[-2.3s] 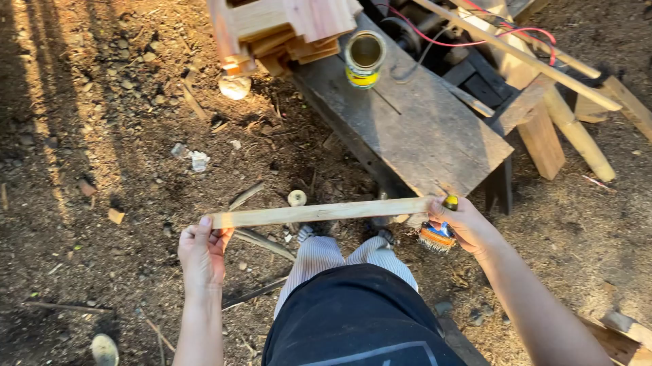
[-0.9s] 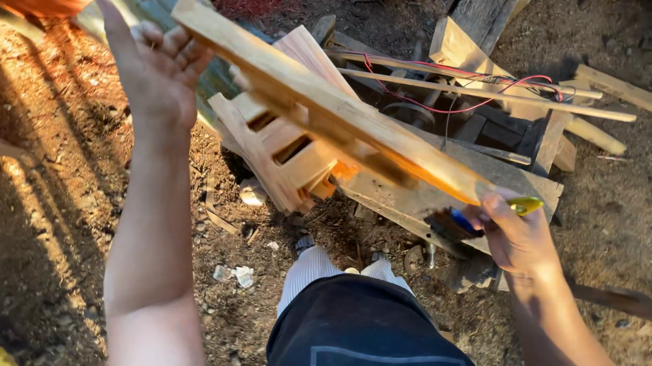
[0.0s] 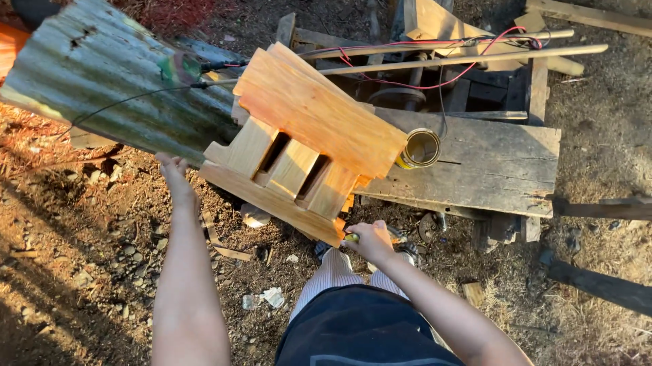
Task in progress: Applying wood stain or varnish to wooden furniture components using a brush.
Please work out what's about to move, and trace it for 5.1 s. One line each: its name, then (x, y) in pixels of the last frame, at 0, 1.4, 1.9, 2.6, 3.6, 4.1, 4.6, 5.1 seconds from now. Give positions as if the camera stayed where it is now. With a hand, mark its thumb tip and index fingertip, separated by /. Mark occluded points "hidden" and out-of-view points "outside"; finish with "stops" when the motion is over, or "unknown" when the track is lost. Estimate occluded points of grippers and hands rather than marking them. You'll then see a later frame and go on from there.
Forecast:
blue-handled paintbrush: (351, 238) outside outside outside outside outside (635, 203) outside
varnished slotted wooden panel: (301, 140) (344, 101) (344, 101) hidden hidden hidden hidden hidden
pair of pale slotted wooden panels: hidden hidden hidden hidden hidden hidden (627, 145) (646, 157)
left hand: (157, 156)/(180, 156) (480, 215)/(475, 207) (451, 219)/(443, 194) (431, 194)/(420, 198) (587, 91)/(574, 90) (605, 84)/(584, 85) (600, 126)/(592, 116) (624, 149)/(600, 151)
right hand: (342, 246)/(346, 234) (607, 358)/outside outside outside outside outside outside/(635, 213) outside

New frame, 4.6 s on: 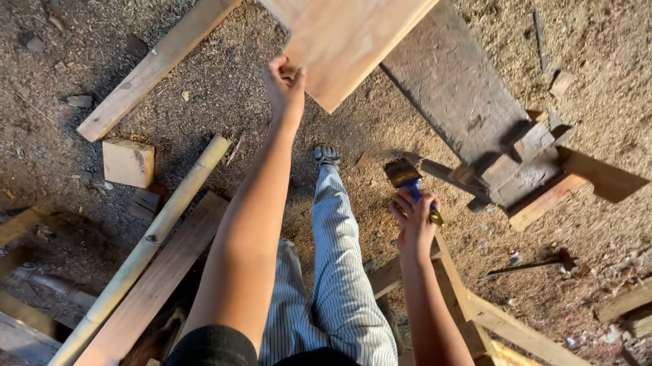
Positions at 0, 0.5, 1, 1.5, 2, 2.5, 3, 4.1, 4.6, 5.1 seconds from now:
blue-handled paintbrush: (411, 188) (447, 246) (521, 90) (519, 86) (534, 119) (427, 54) (281, 125) (279, 365) outside outside
pair of pale slotted wooden panels: (351, 36) (381, 60) (352, 126) (366, 150) (367, 208) (336, 251) (310, 332) outside outside outside
left hand: (296, 67)/(275, 50) (342, 108)/(333, 101) (331, 214)/(324, 200) (342, 226)/(333, 213) (344, 285)/(339, 258) (370, 318)/(353, 292) (392, 344)/(372, 321) outside outside outside
right hand: (433, 197)/(422, 193) (456, 264)/(454, 254) (511, 85)/(528, 84) (505, 81)/(515, 82) (508, 122)/(523, 119) (413, 67)/(421, 55) (277, 135)/(272, 121) (283, 365)/(276, 364) outside outside

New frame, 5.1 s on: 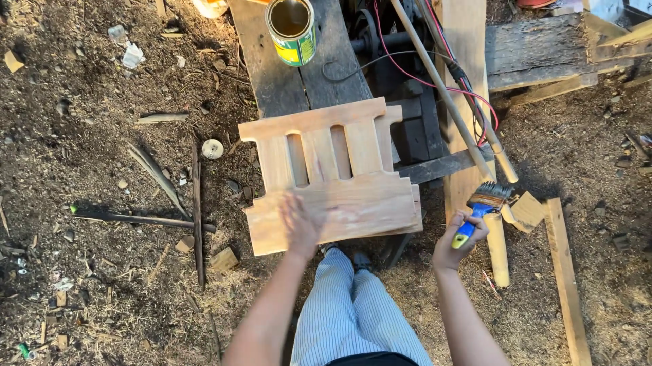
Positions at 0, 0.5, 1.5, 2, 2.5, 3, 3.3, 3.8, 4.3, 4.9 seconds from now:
blue-handled paintbrush: (479, 211) (477, 225) (307, 21) (294, 29) (296, 16) (304, 8) (314, 23) (319, 34) (325, 44) (420, 101)
left hand: (322, 215)/(300, 192) (314, 145)/(296, 122) (344, 183)/(315, 162) (343, 180)/(315, 159) (344, 179)/(315, 157) (343, 178)/(315, 157) (342, 181)/(314, 160) (344, 185)/(315, 162) (341, 184)/(314, 164) (362, 199)/(354, 171)
right hand: (460, 216)/(470, 221) (473, 235)/(479, 229) (316, 21)/(316, 10) (294, 31)/(293, 24) (294, 20)/(299, 12) (307, 10)/(309, 0) (319, 22)/(323, 15) (336, 30)/(339, 29) (351, 46)/(345, 51) (429, 113)/(422, 113)

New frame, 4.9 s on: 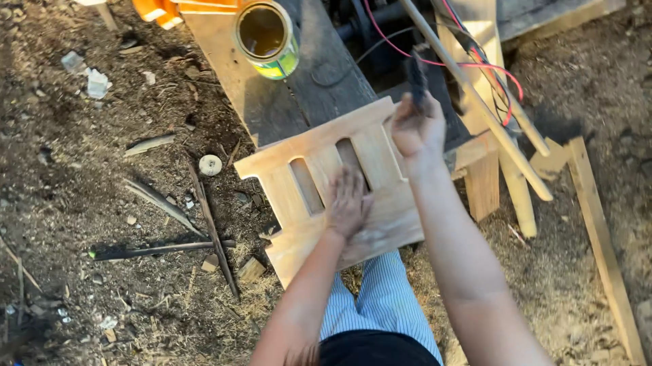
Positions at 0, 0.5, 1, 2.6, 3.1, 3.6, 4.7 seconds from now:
blue-handled paintbrush: (417, 81) (505, 245) (441, 233) (416, 211) (441, 202) (440, 183) (423, 242)
left hand: (371, 199)/(356, 171) (412, 218)/(399, 187) (327, 252)/(324, 224) unknown
right hand: (429, 93)/(420, 96) (517, 239)/(508, 233) (467, 232)/(465, 228) (414, 206)/(421, 207) (444, 197)/(449, 199) (442, 175)/(449, 176) (426, 245)/(426, 245)

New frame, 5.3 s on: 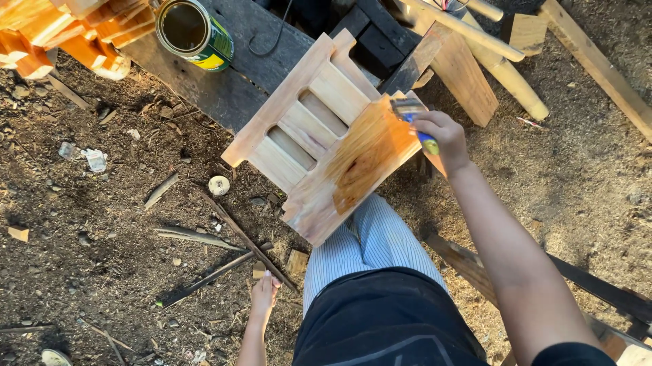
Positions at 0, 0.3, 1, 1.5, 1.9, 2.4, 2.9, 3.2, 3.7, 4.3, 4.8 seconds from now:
blue-handled paintbrush: (416, 122) (425, 117) (421, 117) (448, 123) (448, 139) (410, 162) (384, 183) (387, 161) (341, 183) (418, 131) (311, 204)
pair of pale slotted wooden panels: (326, 142) (326, 142) (326, 142) (326, 142) (326, 142) (326, 142) (326, 142) (326, 142) (341, 134) (339, 133) (335, 134)
left hand: (267, 272)/(279, 286) (267, 272)/(279, 285) (273, 289)/(286, 301) (297, 293)/(311, 302) (307, 295)/(318, 304) (291, 251)/(302, 249) (279, 225)/(290, 220) (266, 215)/(290, 212) (256, 206)/(287, 203) (258, 215)/(290, 212) (256, 215)/(291, 213)
right hand: (416, 133)/(412, 126) (425, 123)/(419, 117) (428, 125)/(422, 119) (454, 128)/(450, 127) (441, 147)/(441, 145) (415, 160)/(415, 158) (380, 189)/(379, 196) (388, 167)/(388, 164) (342, 181)/(344, 179) (418, 138)/(418, 136) (317, 201)/(318, 204)

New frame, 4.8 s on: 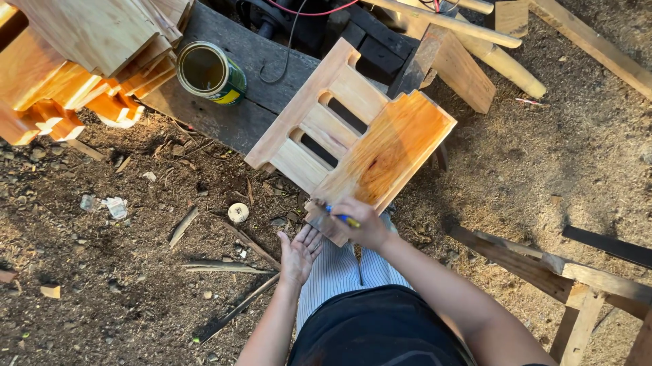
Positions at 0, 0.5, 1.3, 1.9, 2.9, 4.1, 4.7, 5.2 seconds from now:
blue-handled paintbrush: (331, 210) (337, 216) (336, 196) (331, 220) (316, 241) (369, 226) (372, 212) (422, 143)
left hand: (277, 231)/(310, 224) (264, 244)/(293, 233) (259, 285)/(262, 281) (260, 292)/(248, 284) (269, 297)/(257, 284) (273, 292)/(262, 279) (272, 293)/(261, 281) (269, 305)/(258, 292)
right hand: (336, 207)/(338, 210) (332, 227)/(332, 227) (332, 202)/(333, 202) (332, 228)/(330, 224) (319, 253)/(316, 253) (368, 229)/(370, 232) (365, 225)/(366, 224) (412, 150)/(415, 149)

